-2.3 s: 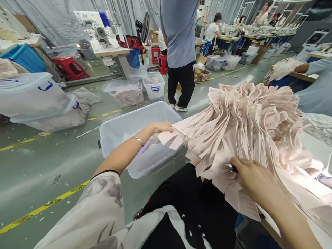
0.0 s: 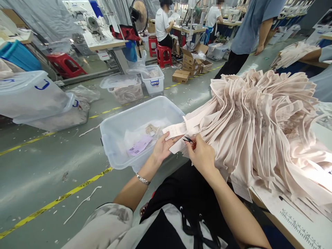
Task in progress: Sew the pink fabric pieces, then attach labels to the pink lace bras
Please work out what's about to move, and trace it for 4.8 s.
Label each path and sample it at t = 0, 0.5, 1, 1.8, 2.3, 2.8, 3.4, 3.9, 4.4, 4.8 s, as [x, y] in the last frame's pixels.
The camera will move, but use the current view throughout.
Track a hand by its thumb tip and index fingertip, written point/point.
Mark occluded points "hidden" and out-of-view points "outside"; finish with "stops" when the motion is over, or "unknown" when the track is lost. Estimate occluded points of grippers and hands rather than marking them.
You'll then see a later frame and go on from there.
small thread snips: [189, 140] [190, 141] [187, 142] [184, 143] [188, 145] [189, 143] [190, 150] stops
left hand: [171, 131]/[178, 129] [189, 152]/[188, 145] [172, 136]/[175, 131] [177, 139]/[182, 138] [171, 136]/[177, 131] [186, 154]/[185, 146] [172, 137]/[174, 135] [186, 154]/[185, 147] [175, 139]/[179, 137] [187, 153]/[186, 150]
right hand: [188, 141]/[191, 140] [188, 141]/[191, 141] [185, 144]/[189, 144] [183, 144]/[186, 144] [186, 145]/[190, 145] [187, 143]/[191, 143] [189, 150]/[192, 150] [189, 147]/[193, 148] stops

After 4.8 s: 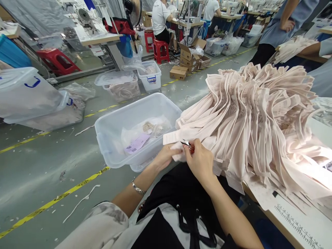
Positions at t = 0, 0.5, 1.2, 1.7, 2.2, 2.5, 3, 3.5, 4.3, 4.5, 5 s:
bundle of pink lace bra pieces: [251, 118] [251, 118] [251, 120] [251, 120] [251, 120] [251, 119] [250, 120] [249, 119] [240, 120] [236, 122] [233, 126]
small thread snips: [188, 146] [186, 148] [189, 148] [188, 147] [189, 152] [190, 148] [191, 151] [189, 150] [274, 145] [254, 147] [214, 151]
left hand: [183, 150]/[183, 148] [174, 139]/[177, 137] [170, 136]/[176, 133] [189, 162]/[189, 158] [175, 137]/[181, 135] [181, 145]/[188, 146] [175, 137]/[177, 134] [178, 139]/[179, 137] [173, 124]/[173, 122] [173, 117]/[175, 117] [176, 123]/[174, 122]
right hand: [186, 144]/[189, 146] [185, 148]/[189, 149] [187, 149]/[191, 149] [187, 147]/[190, 148] [188, 151]/[193, 153] [190, 148]/[193, 150] [190, 151]/[192, 151] [189, 149]/[193, 152] [268, 141]/[261, 133] [299, 132]/[293, 128] [250, 171]/[243, 151]

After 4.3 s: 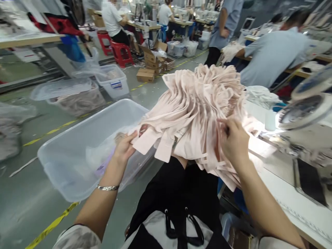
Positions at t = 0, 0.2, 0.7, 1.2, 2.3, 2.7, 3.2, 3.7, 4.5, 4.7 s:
bundle of pink lace bra pieces: [200, 114] [199, 116] [196, 120] [199, 117] [201, 116] [200, 118] [201, 117] [200, 118] [201, 117] [202, 116]
small thread snips: [227, 129] [214, 134] [185, 147] [157, 159] [166, 158] [158, 159] [165, 161] [160, 163] [162, 159] [161, 164]
left hand: [142, 130]/[142, 128] [142, 123]/[144, 122] [145, 128]/[143, 128] [131, 150]/[135, 144] [156, 155]/[150, 157] [141, 155]/[140, 154] [157, 170]/[157, 167] [139, 157]/[141, 148] [150, 161]/[149, 161] [138, 153]/[144, 148]
right hand: [223, 127]/[217, 122] [242, 115]/[239, 112] [214, 156]/[206, 140] [155, 161]/[156, 156] [165, 159]/[167, 157] [156, 162]/[159, 158] [161, 157]/[163, 159] [157, 163]/[160, 160] [159, 159]/[161, 157] [158, 163]/[161, 161]

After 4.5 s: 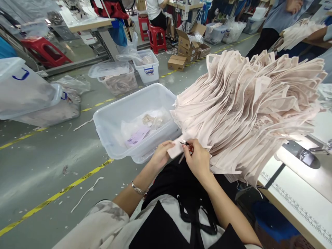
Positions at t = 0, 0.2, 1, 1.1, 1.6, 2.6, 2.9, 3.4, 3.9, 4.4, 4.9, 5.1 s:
bundle of pink lace bra pieces: [244, 109] [245, 109] [244, 109] [246, 108] [229, 113] [244, 110] stops
left hand: [176, 143]/[175, 144] [166, 134]/[171, 131] [181, 150]/[180, 149] [170, 137]/[171, 135] [171, 139]/[174, 137] [175, 146]/[180, 143] [180, 151]/[178, 139] [181, 153]/[179, 148] [167, 136]/[175, 135] [179, 154]/[183, 153] [166, 135]/[172, 134] [169, 138]/[174, 136]

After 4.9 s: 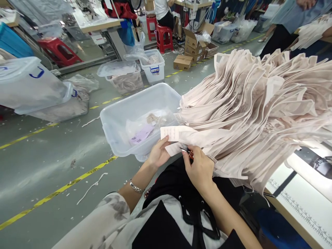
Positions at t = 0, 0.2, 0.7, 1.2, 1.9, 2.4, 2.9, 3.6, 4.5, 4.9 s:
bundle of pink lace bra pieces: [254, 112] [254, 112] [254, 111] [254, 113] [254, 112] [254, 113] [254, 112] [254, 113] [253, 105] [247, 105]
small thread snips: [188, 152] [186, 150] [187, 156] [187, 149] [189, 153] [189, 149] [188, 154] [192, 154] [204, 112] [188, 151]
left hand: [170, 135]/[176, 134] [173, 138]/[178, 136] [175, 141]/[178, 142] [173, 138]/[177, 137] [172, 137]/[177, 136] [188, 157]/[187, 155] [174, 139]/[180, 135] [179, 139]/[180, 140] [183, 136]/[182, 135] [173, 135]/[175, 132]
right hand: [186, 150]/[188, 148] [184, 147]/[187, 148] [183, 152]/[185, 149] [185, 148]/[188, 150] [186, 152]/[189, 149] [187, 147]/[190, 149] [187, 153]/[190, 154] [192, 153]/[191, 147] [202, 112]/[195, 109] [187, 150]/[188, 147]

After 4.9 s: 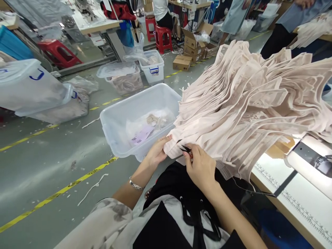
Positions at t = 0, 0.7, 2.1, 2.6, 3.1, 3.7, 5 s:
small thread snips: [188, 151] [184, 150] [189, 148] [189, 153] [191, 150] [191, 154] [196, 151]
left hand: [173, 135]/[175, 133] [174, 139]/[178, 141] [187, 158]/[186, 150] [175, 139]/[179, 137] [188, 155]/[187, 154] [179, 141]/[184, 139] [189, 161]/[191, 154]
right hand: [187, 150]/[188, 147] [183, 147]/[185, 149] [187, 146]/[190, 147] [187, 151]/[190, 152] [189, 149]/[192, 149] [189, 150]/[191, 152] [194, 146]/[196, 149]

